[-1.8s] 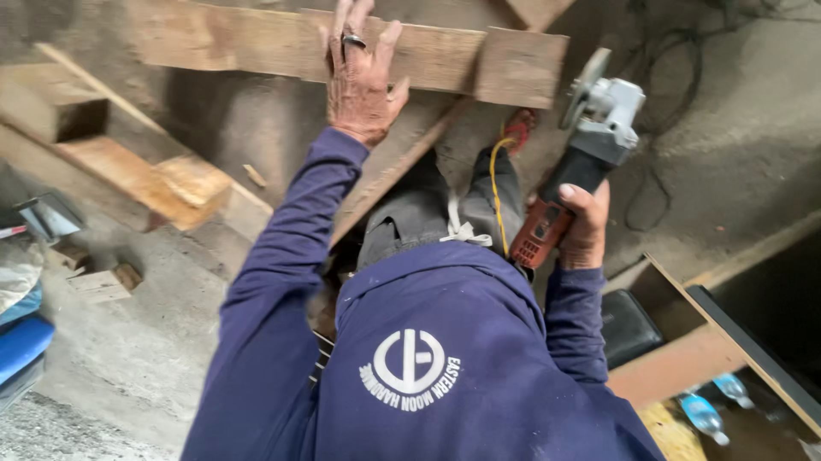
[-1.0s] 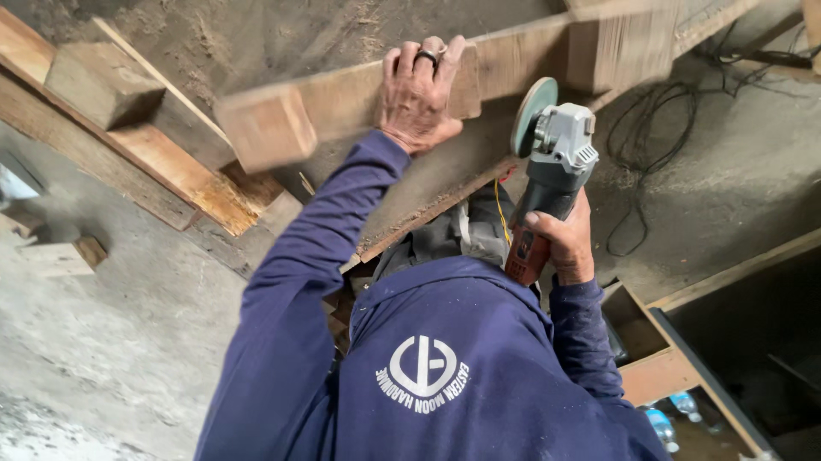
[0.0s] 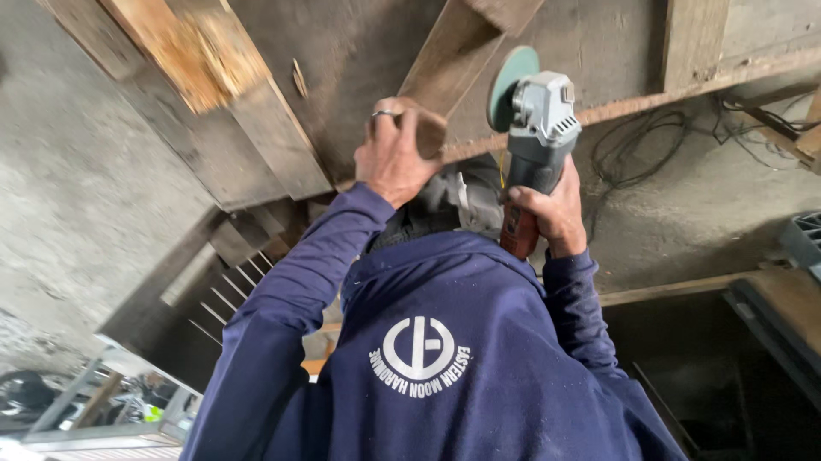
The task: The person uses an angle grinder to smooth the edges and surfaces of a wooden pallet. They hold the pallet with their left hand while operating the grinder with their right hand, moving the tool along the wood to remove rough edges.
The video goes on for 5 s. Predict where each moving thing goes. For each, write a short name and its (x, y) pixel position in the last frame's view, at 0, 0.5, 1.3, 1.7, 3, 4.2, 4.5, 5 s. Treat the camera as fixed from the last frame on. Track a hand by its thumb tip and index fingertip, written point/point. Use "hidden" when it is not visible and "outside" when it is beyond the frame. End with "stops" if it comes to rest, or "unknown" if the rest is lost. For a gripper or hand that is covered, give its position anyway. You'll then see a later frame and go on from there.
angle grinder: (535, 154) (608, 178) (518, 208) (515, 215) (485, 188) (477, 196) (476, 194) (469, 187)
pallet plank with three wooden blocks: (477, 26) (529, 51) (458, 10) outside outside outside outside outside
left hand: (441, 159)/(419, 115) (524, 147)/(501, 105) (433, 136)/(515, 106) (434, 125)/(502, 66) (486, 53)/(469, 66) (482, 50)/(464, 64) stops
right hand: (517, 193)/(532, 149) (579, 201)/(604, 157) (494, 221)/(516, 202) (497, 228)/(508, 205) (482, 205)/(475, 177) (472, 205)/(465, 179) (469, 207)/(466, 177) (464, 199)/(459, 176)

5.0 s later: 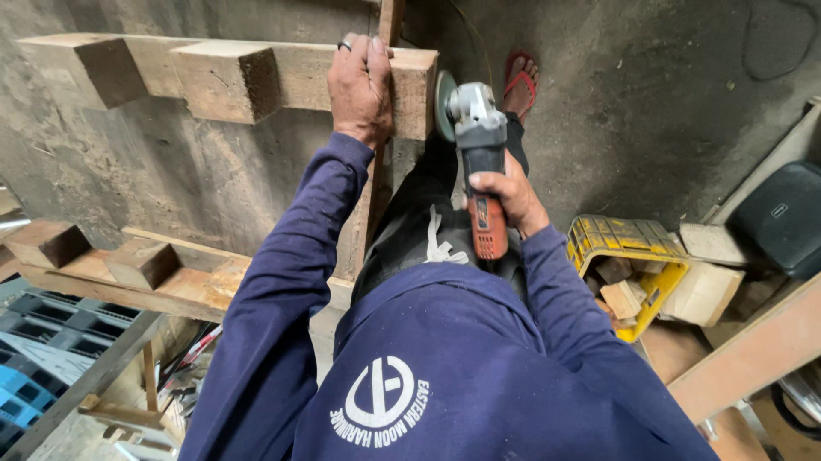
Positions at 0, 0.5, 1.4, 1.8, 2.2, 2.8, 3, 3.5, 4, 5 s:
angle grinder: (481, 160) (485, 156) (483, 147) (480, 150) (476, 179) (480, 170) (476, 170) (480, 167) (470, 183) (477, 174)
right hand: (476, 180)/(470, 152) (478, 167)/(467, 134) (478, 170)/(468, 147) (470, 167)/(462, 140) (468, 205)/(461, 169) (469, 194)/(470, 163) (467, 192)/(465, 158) (466, 183)/(469, 152) (458, 204)/(455, 174) (462, 192)/(457, 152)

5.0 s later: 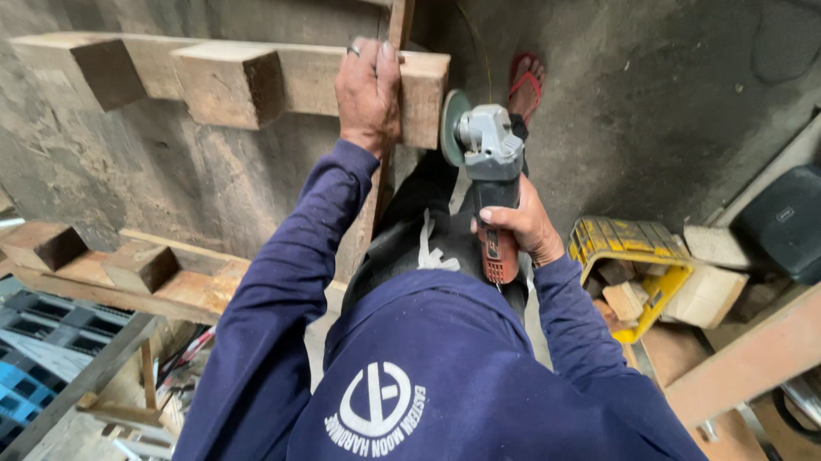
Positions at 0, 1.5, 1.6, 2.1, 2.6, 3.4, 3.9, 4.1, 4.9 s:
angle grinder: (493, 183) (530, 132) (530, 127) (551, 109) (527, 127) (470, 188) (539, 197) (528, 166) (410, 62)
pallet plank with three wooden blocks: (235, 81) (223, 59) (221, 51) (221, 32) (223, 39) (230, 64) (209, 28) (215, 53) (53, 57)
left hand: (387, 45)/(390, 63) (369, 39)/(380, 51) (374, 36)/(382, 45) (368, 30)/(378, 41) (369, 27)/(381, 36) (376, 12)/(375, 32) (456, 121)/(374, 66) (470, 136)/(366, 87) (77, 84)/(15, 63)
right hand: (477, 201)/(472, 160) (528, 156)/(508, 118) (530, 146)/(508, 109) (552, 135)/(529, 105) (533, 154)/(515, 123) (459, 201)/(452, 184) (523, 228)/(530, 183) (517, 205)/(516, 151) (423, 110)/(417, 66)

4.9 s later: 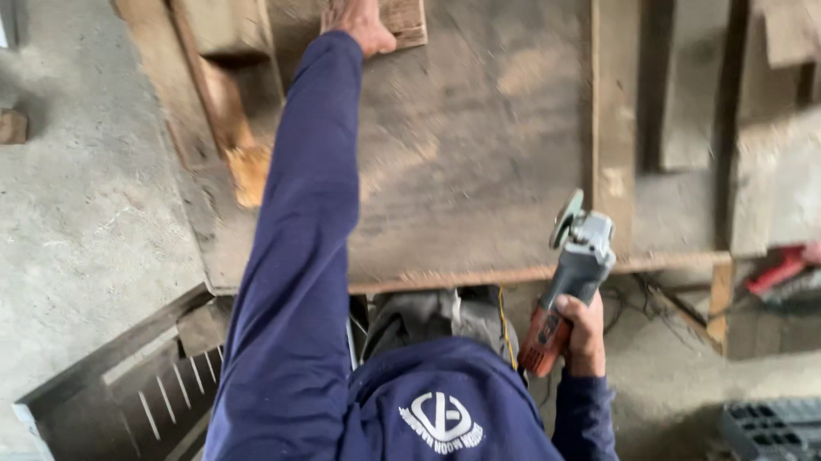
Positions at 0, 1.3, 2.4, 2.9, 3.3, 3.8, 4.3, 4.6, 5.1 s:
angle grinder: (573, 279) (411, 193) (590, 284) (602, 284) (510, 277) (499, 274) (510, 260) (501, 262) (485, 262)
pallet plank with three wooden blocks: (389, 22) (324, 12) hidden hidden hidden hidden hidden hidden hidden
pallet plank with a splintered orange end block: (221, 38) (215, 77) (455, 185) (437, 206) (447, 203) stops
left hand: (386, 44)/outside (274, 80)/(192, 57) (461, 236)/(436, 172) (453, 255)/(424, 187) (524, 311)/(534, 304) (522, 278)/(524, 273) (527, 271)/(531, 269) (519, 266)/(524, 266) (506, 264)/(511, 262)
right hand: (565, 300)/(562, 279) (401, 212)/(406, 201) (576, 294)/(577, 279) (588, 301)/(595, 275) (499, 303)/(517, 265) (495, 333)/(519, 279) (504, 329)/(537, 275) (498, 324)/(526, 267) (487, 323)/(513, 260)

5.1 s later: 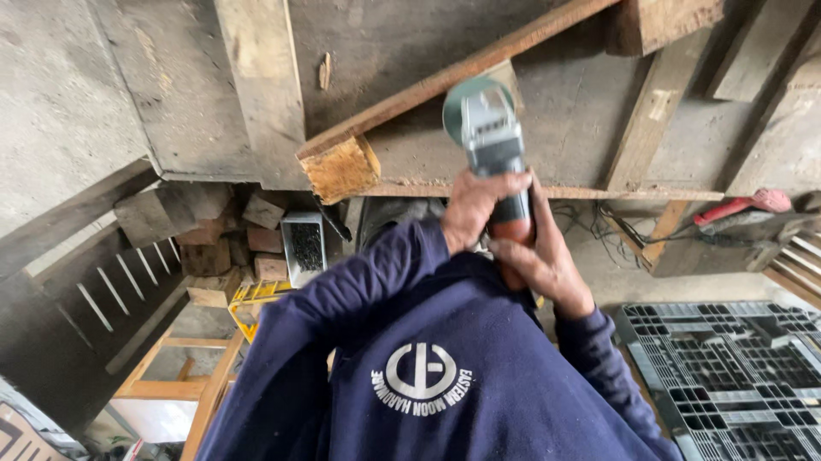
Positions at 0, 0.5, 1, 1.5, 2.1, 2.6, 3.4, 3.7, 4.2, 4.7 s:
angle grinder: (498, 169) (496, 176) (485, 166) (490, 186) (476, 178) (465, 159) (536, 88) (589, 55) (668, 27) (741, 5)
left hand: (525, 177)/(524, 171) (522, 188)/(519, 178) (513, 186)/(515, 179) (514, 187)/(518, 177) (507, 191)/(510, 179) (493, 169)/(499, 159) (564, 95)/(570, 86) (620, 67)/(623, 59) (696, 41)/(692, 39) (771, 29)/(762, 27)
right hand: (496, 244)/(531, 170) (493, 248)/(526, 173) (491, 252)/(523, 177) (487, 258)/(520, 180) (484, 260)/(505, 181) (471, 241)/(495, 159) (534, 173)/(574, 80) (588, 146)/(632, 47) (654, 119)/(721, 14) (718, 100)/(789, 2)

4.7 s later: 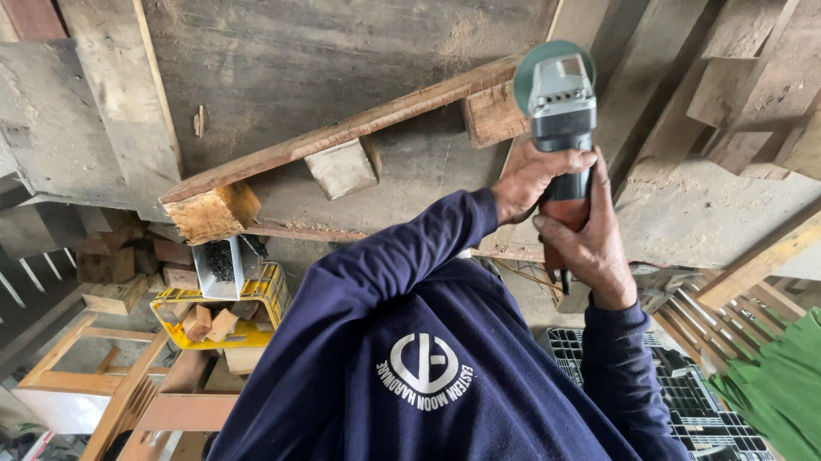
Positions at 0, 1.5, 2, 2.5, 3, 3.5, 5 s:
angle grinder: (563, 141) (521, 198) (527, 187) (545, 176) (532, 172) (566, 158) (543, 175)
left hand: (584, 163)/(585, 155) (543, 202)/(544, 194) (550, 204)/(551, 197) (571, 190)/(571, 186) (561, 182)/(561, 180) (591, 176)/(588, 169) (570, 195)/(569, 192)
right hand: (539, 221)/(594, 148) (509, 265)/(544, 193) (520, 265)/(557, 194) (537, 259)/(568, 184) (533, 255)/(567, 179) (554, 238)/(594, 168) (540, 256)/(569, 185)

